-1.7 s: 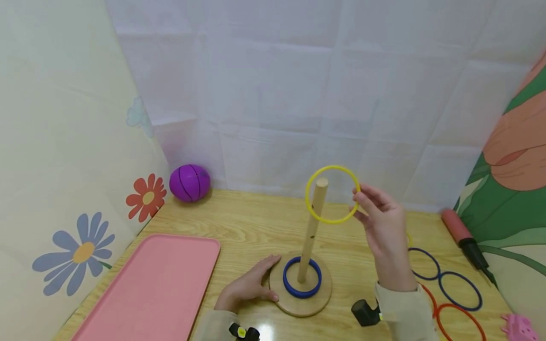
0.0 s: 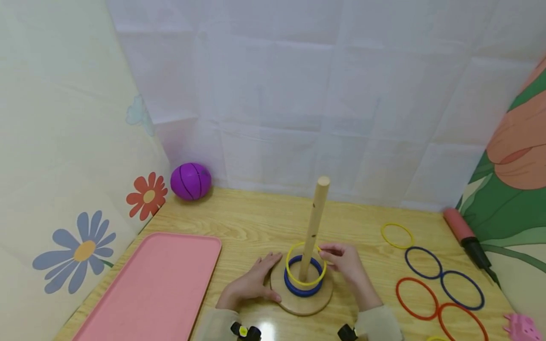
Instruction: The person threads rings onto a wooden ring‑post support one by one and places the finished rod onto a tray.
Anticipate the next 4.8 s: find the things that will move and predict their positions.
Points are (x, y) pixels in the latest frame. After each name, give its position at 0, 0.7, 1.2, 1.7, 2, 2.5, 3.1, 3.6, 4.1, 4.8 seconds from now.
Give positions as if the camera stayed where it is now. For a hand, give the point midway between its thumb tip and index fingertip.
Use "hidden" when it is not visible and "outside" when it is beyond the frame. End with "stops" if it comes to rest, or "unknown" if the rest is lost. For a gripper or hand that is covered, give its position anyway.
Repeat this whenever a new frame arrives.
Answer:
right hand: (302, 248) (298, 257) (297, 259) (309, 251) (323, 246) (346, 247) (373, 252) (393, 261) (393, 266) (389, 271)

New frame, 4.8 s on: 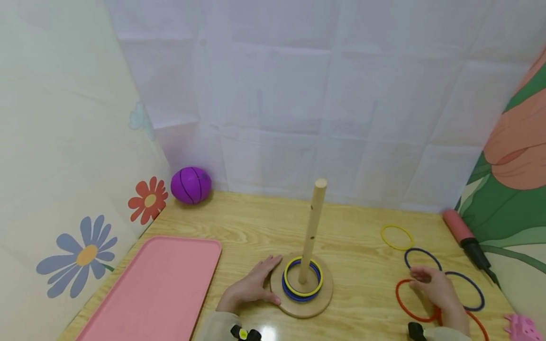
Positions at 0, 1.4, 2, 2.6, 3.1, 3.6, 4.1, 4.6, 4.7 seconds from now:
red plastic ring: (417, 300) (391, 288) (369, 251) (359, 216) (337, 197) (322, 216) (314, 244) (307, 269) (307, 272)
right hand: (389, 273) (377, 272) (357, 232) (349, 195) (333, 180) (317, 197) (305, 224) (296, 249) (295, 252)

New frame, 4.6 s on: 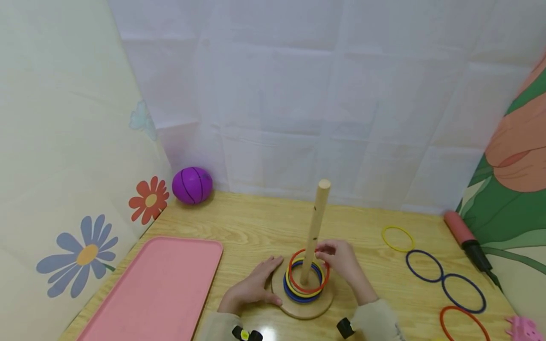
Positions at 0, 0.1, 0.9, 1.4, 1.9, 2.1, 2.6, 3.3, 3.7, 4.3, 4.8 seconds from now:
red plastic ring: (309, 270) (309, 273) (308, 280) stops
yellow plastic ring: hidden hidden hidden outside outside outside outside outside outside (426, 340) (417, 338)
right hand: (297, 250) (296, 253) (294, 258) (303, 255) (333, 260) (348, 267) (381, 293) (408, 325) unknown

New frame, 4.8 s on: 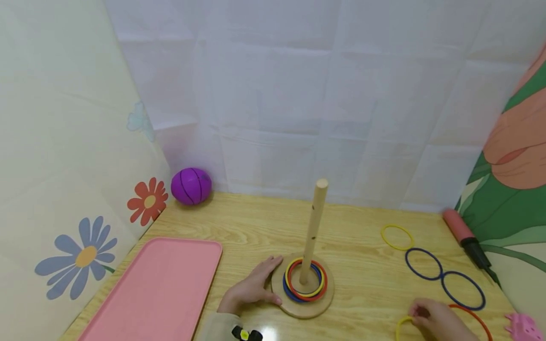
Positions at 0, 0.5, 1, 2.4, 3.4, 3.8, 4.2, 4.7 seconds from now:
yellow plastic ring: (416, 336) (389, 304) (373, 269) (330, 193) (317, 225) (316, 239) (316, 246) (316, 257)
right hand: (391, 316) (373, 281) (361, 250) (334, 180) (315, 210) (309, 221) (307, 227) (304, 238)

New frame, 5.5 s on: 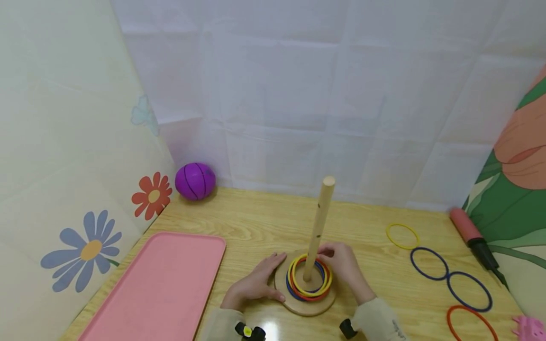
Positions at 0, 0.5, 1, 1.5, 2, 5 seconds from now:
yellow plastic ring: (312, 275) (311, 277) (310, 288) stops
right hand: (299, 254) (298, 256) (315, 252) (343, 249) (370, 249) (448, 317)

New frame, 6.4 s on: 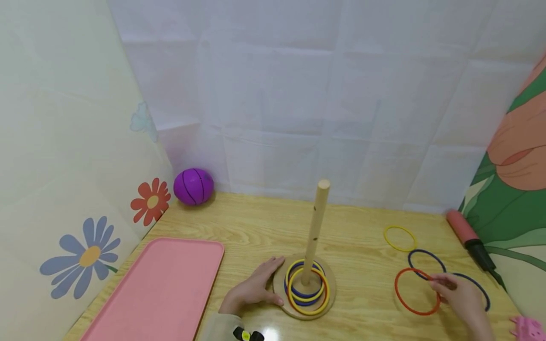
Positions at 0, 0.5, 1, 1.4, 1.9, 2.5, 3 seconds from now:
red plastic ring: (418, 292) (388, 256) (369, 238) (356, 224) (336, 204) (322, 215) (316, 244)
right hand: (409, 277) (381, 240) (363, 220) (351, 206) (335, 189) (320, 203) (311, 227)

